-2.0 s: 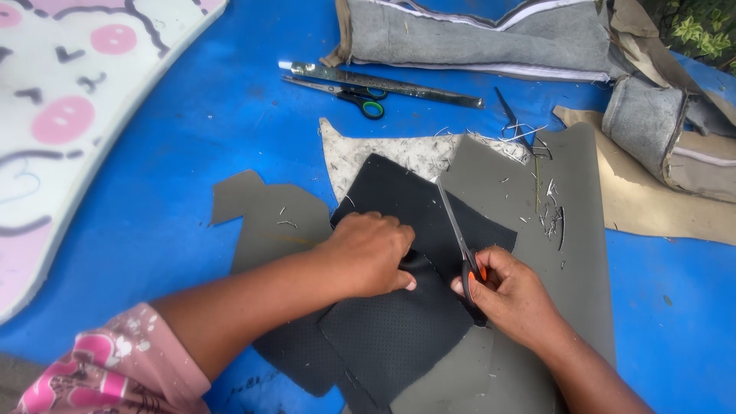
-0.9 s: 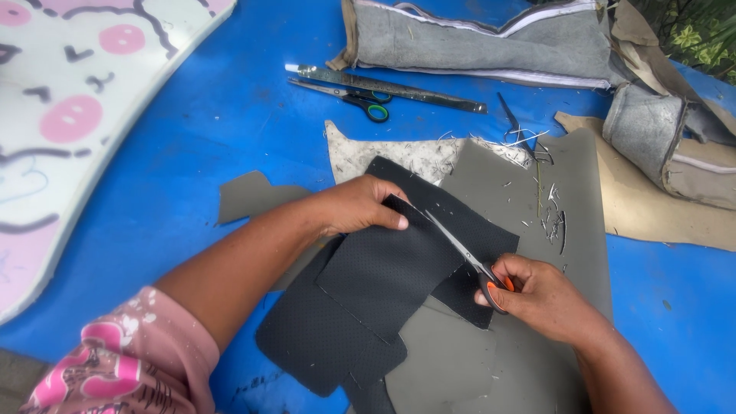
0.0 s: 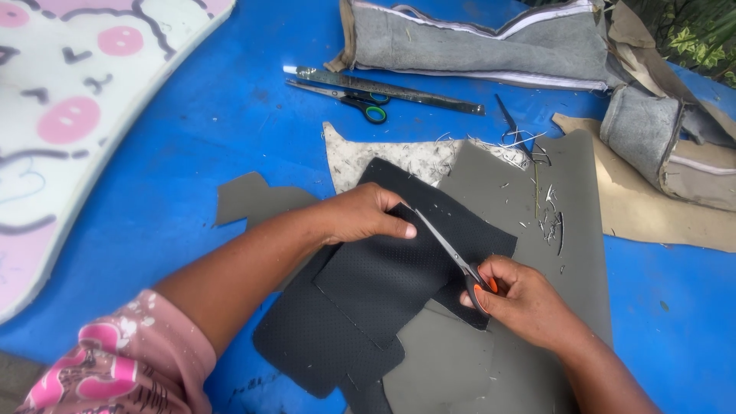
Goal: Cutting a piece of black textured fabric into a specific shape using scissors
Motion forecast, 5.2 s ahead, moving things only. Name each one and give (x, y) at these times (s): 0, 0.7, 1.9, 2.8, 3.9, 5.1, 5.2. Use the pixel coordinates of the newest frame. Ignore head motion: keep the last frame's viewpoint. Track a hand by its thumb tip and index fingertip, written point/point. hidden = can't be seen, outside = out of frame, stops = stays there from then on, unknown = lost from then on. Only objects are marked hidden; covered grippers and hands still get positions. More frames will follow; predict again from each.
orange-and-black handled scissors: (467, 269) (461, 273) (455, 275) (450, 273) (470, 262) (453, 264) (454, 268)
smaller black textured fabric piece: (385, 276) (385, 289) (383, 292) (382, 292) (382, 276) (399, 296) (400, 295)
left hand: (412, 234)/(420, 227) (426, 246)/(434, 243) (424, 252)/(432, 254) (425, 258)/(419, 264) (411, 232)/(411, 222) (427, 247)/(439, 243) (427, 249)/(430, 247)
right hand: (471, 294)/(484, 299) (457, 306)/(482, 298) (455, 306)/(474, 299) (446, 310)/(472, 304) (461, 294)/(479, 292) (448, 303)/(475, 294) (463, 291)/(476, 298)

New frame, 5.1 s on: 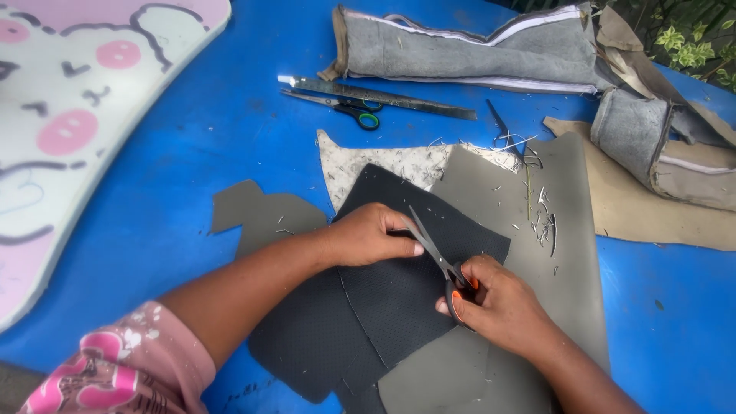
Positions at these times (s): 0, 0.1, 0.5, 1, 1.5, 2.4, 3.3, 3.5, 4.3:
orange-and-black handled scissors: (446, 267) (448, 270) (466, 262) (466, 270) (458, 265) (455, 268) stops
smaller black textured fabric piece: (393, 299) (394, 298) (391, 268) (376, 276) (387, 274) (387, 278) stops
left hand: (420, 250)/(431, 246) (420, 252)/(423, 250) (391, 217)/(406, 185) (406, 238)/(399, 237) (415, 226)/(418, 224) (417, 233)/(423, 229) (419, 233)/(423, 239) (419, 233)/(428, 234) (420, 237)/(422, 245)
right hand: (443, 305)/(469, 296) (457, 293)/(470, 300) (455, 285)/(469, 287) (458, 294)/(461, 283) (453, 298)/(473, 298) (447, 299)/(474, 297) (455, 290)/(472, 301) (445, 294)/(468, 299) (452, 293)/(474, 301)

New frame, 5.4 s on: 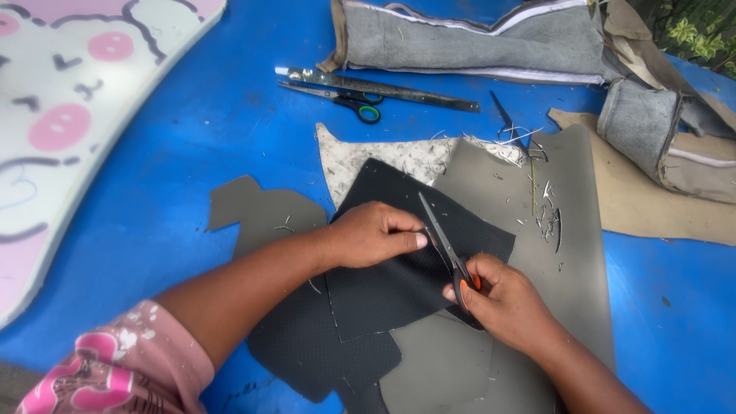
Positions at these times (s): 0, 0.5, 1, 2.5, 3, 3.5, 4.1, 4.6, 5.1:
orange-and-black handled scissors: (457, 265) (459, 263) (452, 269) (462, 262) (474, 251) (460, 266) (459, 268) (460, 267) (474, 252)
smaller black textured fabric piece: (385, 281) (385, 280) (384, 280) (391, 281) (377, 286) (401, 281) (399, 278) (396, 272) (395, 267)
left hand: (423, 241)/(425, 247) (424, 241)/(428, 242) (423, 237)/(424, 245) (425, 234)/(426, 235) (418, 276)/(438, 236) (417, 227)/(425, 220) (420, 223)/(425, 223) (416, 216)/(418, 221) (408, 227)/(420, 192)
right hand: (447, 290)/(472, 298) (453, 293)/(473, 295) (452, 293)/(473, 304) (454, 291)/(474, 292) (461, 271)/(476, 281) (453, 295)/(474, 296) (451, 298)/(472, 298) (459, 292)/(482, 300) (465, 274)/(474, 280)

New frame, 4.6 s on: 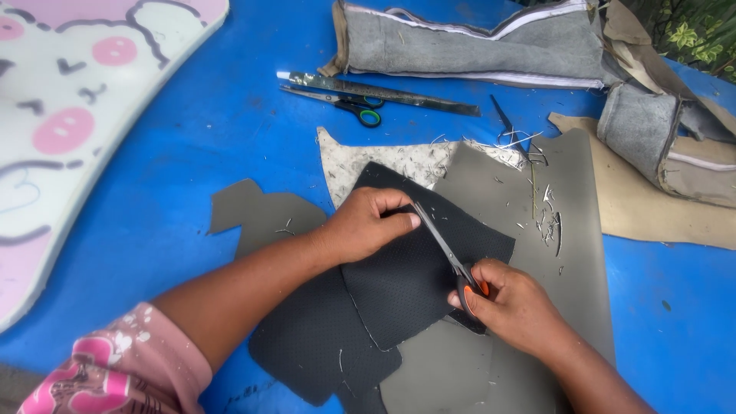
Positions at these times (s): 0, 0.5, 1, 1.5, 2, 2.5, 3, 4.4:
orange-and-black handled scissors: (460, 270) (474, 255) (489, 240) (514, 228) (572, 214) (505, 235) (484, 271) (471, 277)
smaller black textured fabric piece: (397, 276) (395, 271) (395, 296) (396, 313) stops
larger black textured fabric piece: (451, 230) (451, 230) (451, 230) (451, 258) (542, 258) (380, 309) (355, 289) (359, 316)
left hand: (417, 220)/(418, 224) (408, 231)/(420, 196) (402, 242)/(423, 222) (429, 204)/(438, 201) (513, 150)/(485, 170) (428, 231)/(409, 213) (397, 217)/(391, 220) (409, 225)/(408, 227)
right hand: (459, 295)/(482, 303) (465, 277)/(474, 283) (476, 254)/(484, 265) (495, 241)/(499, 254) (556, 220)/(538, 238) (490, 250)/(492, 252) (480, 304)/(508, 304) (464, 302)/(479, 303)

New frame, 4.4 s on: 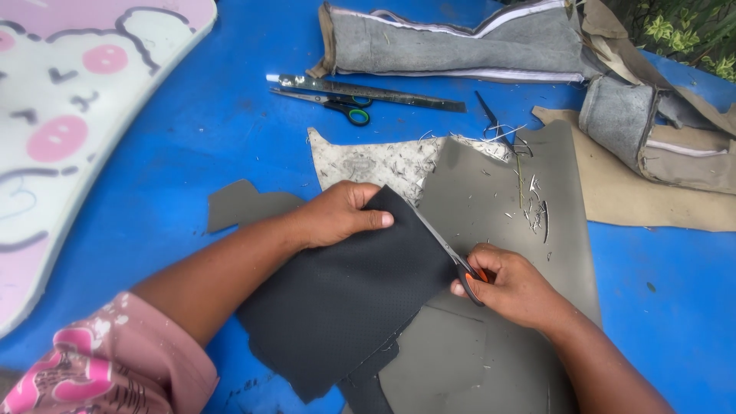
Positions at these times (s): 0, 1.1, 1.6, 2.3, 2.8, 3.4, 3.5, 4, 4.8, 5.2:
orange-and-black handled scissors: (461, 265) (450, 268) (449, 267) (452, 261) (465, 242) (453, 265) stops
larger black textured fabric piece: (347, 287) (349, 310) (349, 310) (349, 310) (349, 292) (385, 285) (385, 287) (394, 295) (397, 306) (396, 310)
left hand: (399, 215)/(398, 218) (403, 241)/(402, 245) (405, 244)/(399, 248) (400, 241)/(405, 241) (394, 239)/(405, 206) (385, 208)/(390, 204) (387, 214)/(390, 209) (395, 216)/(394, 219) (405, 221)/(385, 243) (410, 229)/(385, 250)
right hand: (455, 289)/(470, 290) (443, 295)/(467, 291) (444, 288)/(476, 291) (450, 282)/(471, 288) (455, 263)/(469, 271) (447, 294)/(452, 290) (447, 294)/(461, 291) (444, 290)/(463, 292) stops

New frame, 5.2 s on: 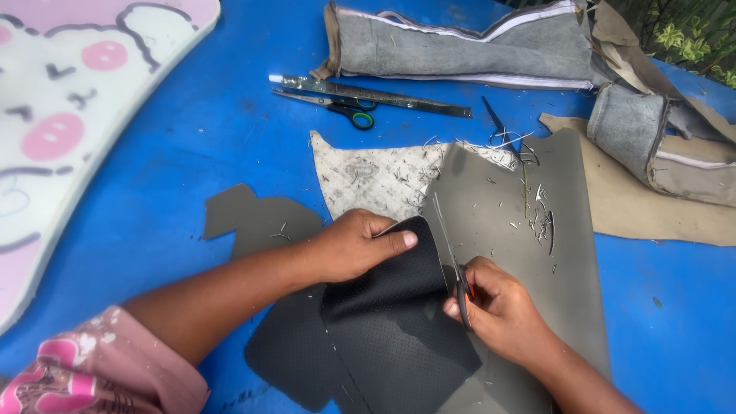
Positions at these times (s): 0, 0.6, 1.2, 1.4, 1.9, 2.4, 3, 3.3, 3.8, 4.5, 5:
orange-and-black handled scissors: (459, 274) (462, 271) (471, 260) (471, 262) (469, 266) (484, 264) (480, 263) (476, 261) (466, 269) stops
larger black textured fabric piece: (397, 322) (395, 324) (363, 307) (357, 283) (363, 266) (362, 258) (363, 260) (362, 262) (361, 275) (360, 287) (358, 287)
left hand: (414, 239)/(387, 260) (412, 242)/(383, 261) (387, 270)/(395, 255) (373, 240)/(383, 236) (373, 212)/(386, 214) (363, 198)/(367, 203) (364, 201)/(365, 206) (367, 205)/(371, 209) (374, 220)/(385, 226) (378, 236)/(390, 240) (377, 235)/(391, 239)
right hand: (445, 302)/(462, 304) (448, 297)/(464, 302) (454, 280)/(462, 285) (461, 291)/(461, 285) (462, 294)/(485, 299) (478, 290)/(490, 296) (476, 291)/(502, 297) (476, 288)/(494, 297) (462, 296)/(481, 299) (460, 294)/(475, 300) (455, 300)/(474, 300)

